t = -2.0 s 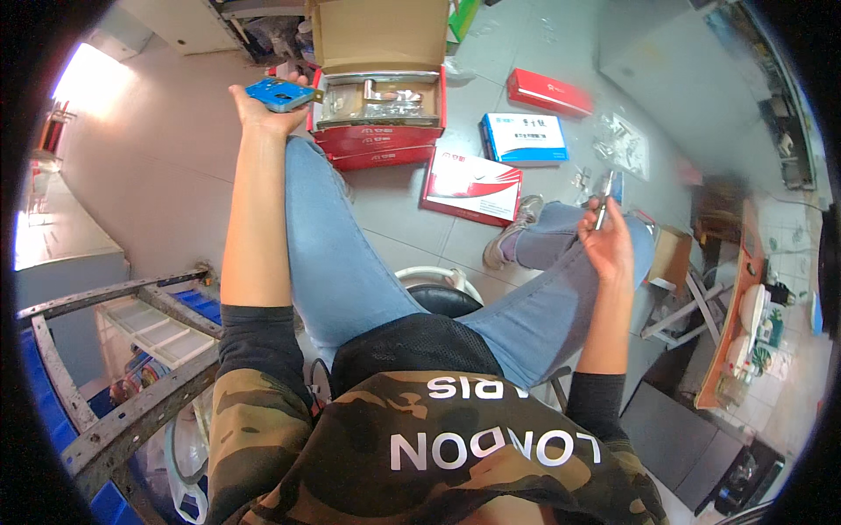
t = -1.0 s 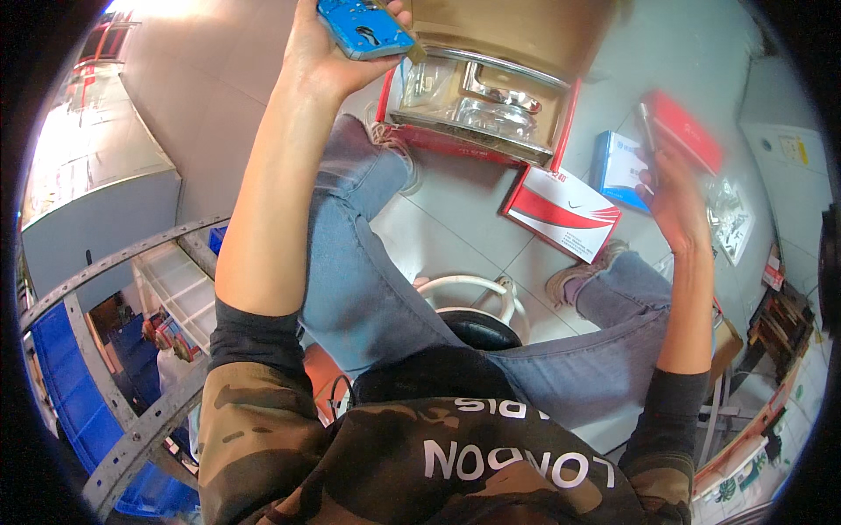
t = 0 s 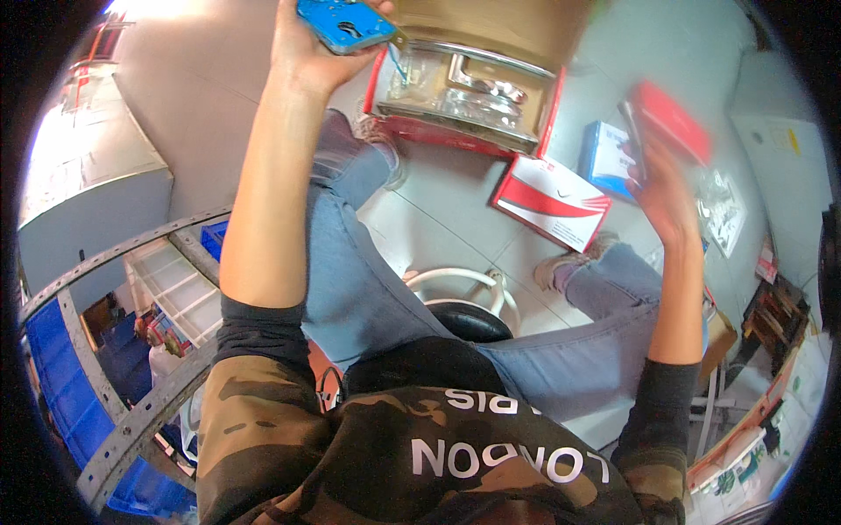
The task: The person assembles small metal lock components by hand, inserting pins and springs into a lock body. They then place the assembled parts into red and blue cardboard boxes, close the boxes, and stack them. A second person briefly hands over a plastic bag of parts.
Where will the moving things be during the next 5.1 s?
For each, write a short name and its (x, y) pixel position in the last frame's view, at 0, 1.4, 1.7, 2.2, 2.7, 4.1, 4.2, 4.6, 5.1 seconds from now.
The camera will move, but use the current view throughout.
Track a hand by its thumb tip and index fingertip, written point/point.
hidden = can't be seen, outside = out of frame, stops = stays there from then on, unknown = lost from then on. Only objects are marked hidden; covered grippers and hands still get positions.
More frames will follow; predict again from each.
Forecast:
blue mortise lock body: (346, 24) (364, 14) (348, 19) (280, 61) (396, 74) (347, 81) (348, 82) (379, 72) (413, 71)
silver lock cylinder: (633, 138) (635, 134) (632, 128) (647, 135) (614, 218) (632, 205) (623, 199) (580, 158) (556, 141)
left hand: outside (287, 7)/outside (283, 8)/outside (200, 68)/(299, 16) (202, 44)/outside (257, 69)/(370, 35) (271, 55)/(369, 40) (344, 27)/(401, 39) (395, 22)/(436, 48)
right hand: (651, 152)/(638, 135) (650, 146)/(641, 130) (649, 136)/(638, 122) (660, 143)/(653, 121) (620, 254)/(658, 198) (662, 237)/(651, 194) (651, 226)/(641, 187) (610, 174)/(597, 150) (578, 153)/(567, 127)

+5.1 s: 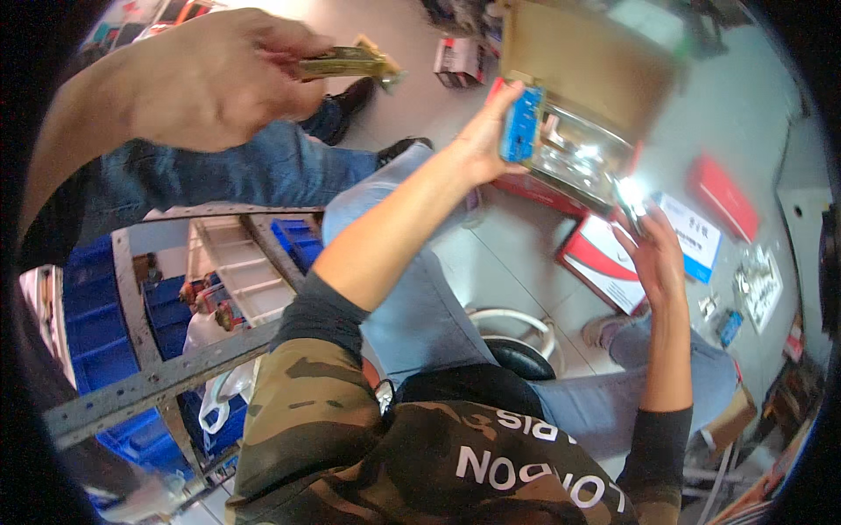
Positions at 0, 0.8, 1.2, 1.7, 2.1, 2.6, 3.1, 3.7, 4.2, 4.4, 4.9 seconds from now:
blue mortise lock body: (522, 125) (517, 98) (428, 46) (430, 39) (473, 62) (526, 103) (631, 241) (686, 247) (705, 256) (687, 262) (616, 263)
silver lock cylinder: (628, 206) (632, 209) (631, 210) (640, 206) (646, 207) (652, 211) (661, 208) (672, 205) (697, 214) (676, 219) hidden
brass latch with teal faceplate: (352, 63) (352, 63) (352, 63) (352, 63) (352, 63) (352, 63) (352, 63) (541, 132) (551, 120) (585, 185) (591, 216)
left hand: (516, 79)/(540, 107) (461, 57)/(539, 76) (360, 40)/(434, 5) (378, 17)/(448, 1) (451, 29)/(497, 41) (537, 82)/(548, 93) (633, 194)/(637, 189) (522, 130)/(532, 113) (543, 133)/(541, 118) (600, 202)/(588, 200) (604, 218)/(609, 218)
right hand: (645, 218)/(638, 194) (649, 218)/(642, 199) (651, 218)/(644, 201) (659, 216)/(650, 200) (665, 216)/(655, 200) (672, 216)/(660, 203) (640, 227)/(630, 218) (696, 243)/(690, 234) (716, 258)/(709, 248) (702, 259)/(693, 248) (632, 257)/(628, 240)

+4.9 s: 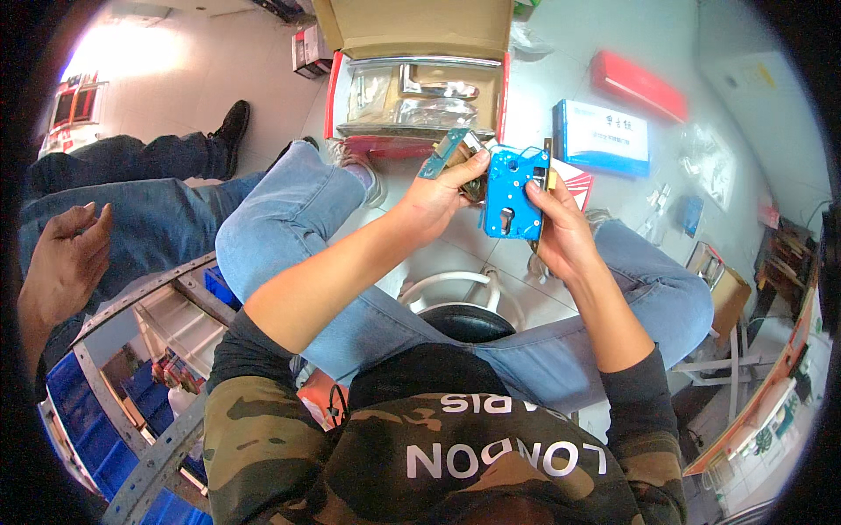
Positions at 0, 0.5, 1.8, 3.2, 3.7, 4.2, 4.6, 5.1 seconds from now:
blue mortise lock body: (516, 193) (472, 205) (461, 255) (483, 238) (399, 206) (433, 231) (429, 237) (378, 170)
silver lock cylinder: hidden hidden hidden hidden hidden (320, 254) (478, 220) (459, 232)
brass latch with teal faceplate: (449, 156) (413, 170) (444, 215) (470, 180) (314, 202) (329, 225) (334, 246) (308, 176)
clear plastic bag of metal parts: (695, 154) (695, 154) (695, 154) (672, 112) (567, 159) (551, 227) (581, 235) (493, 261)
left hand: (482, 151)/(494, 148) (473, 188)/(489, 183) (465, 259)/(466, 229) (483, 233)/(489, 198) (382, 198)/(415, 144) (420, 233)/(438, 151) (421, 233)/(441, 168) (360, 155)/(372, 151)
right hand: (530, 181)/(524, 163) (505, 186)/(494, 176) (649, 169)/(647, 163) (737, 122)/(722, 110) (556, 90)/(550, 97) (444, 175)/(443, 192) (533, 170)/(525, 177) (473, 220)/(479, 226)

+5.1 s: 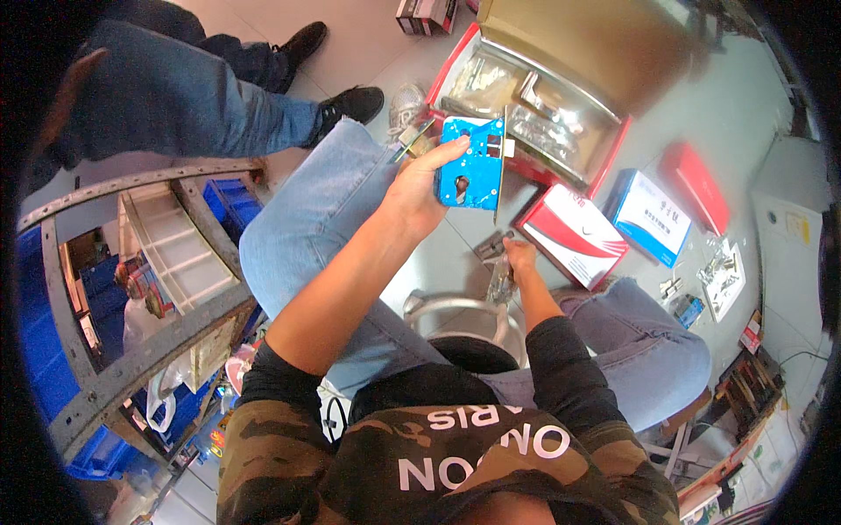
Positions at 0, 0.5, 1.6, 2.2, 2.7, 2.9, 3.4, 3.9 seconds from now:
blue mortise lock body: (472, 163) (481, 91) (506, 85) (543, 211) (507, 241) (504, 243) (505, 238) (475, 256)
brass latch with teal faceplate: (415, 138) (410, 118) (453, 93) (478, 120) (498, 76) (505, 91) (498, 79) hidden
clear plastic bag of metal parts: (501, 282) (513, 281) (510, 291) (542, 318) (518, 331) (516, 334) (518, 327) (497, 326)
left hand: (465, 140)/(471, 140) (463, 85)/(458, 83) (483, 79)/(480, 76) (506, 151)/(507, 137) (487, 84)/(497, 61) (485, 91)/(504, 74) (482, 79)/(491, 66) (471, 248)/(470, 230)
right hand: (502, 238)/(504, 246) (515, 234)/(515, 239) (514, 237)/(511, 228) (547, 250)/(536, 250) (521, 274)/(510, 277) (515, 276)/(507, 279) (516, 271)/(511, 275) (485, 281)/(485, 278)

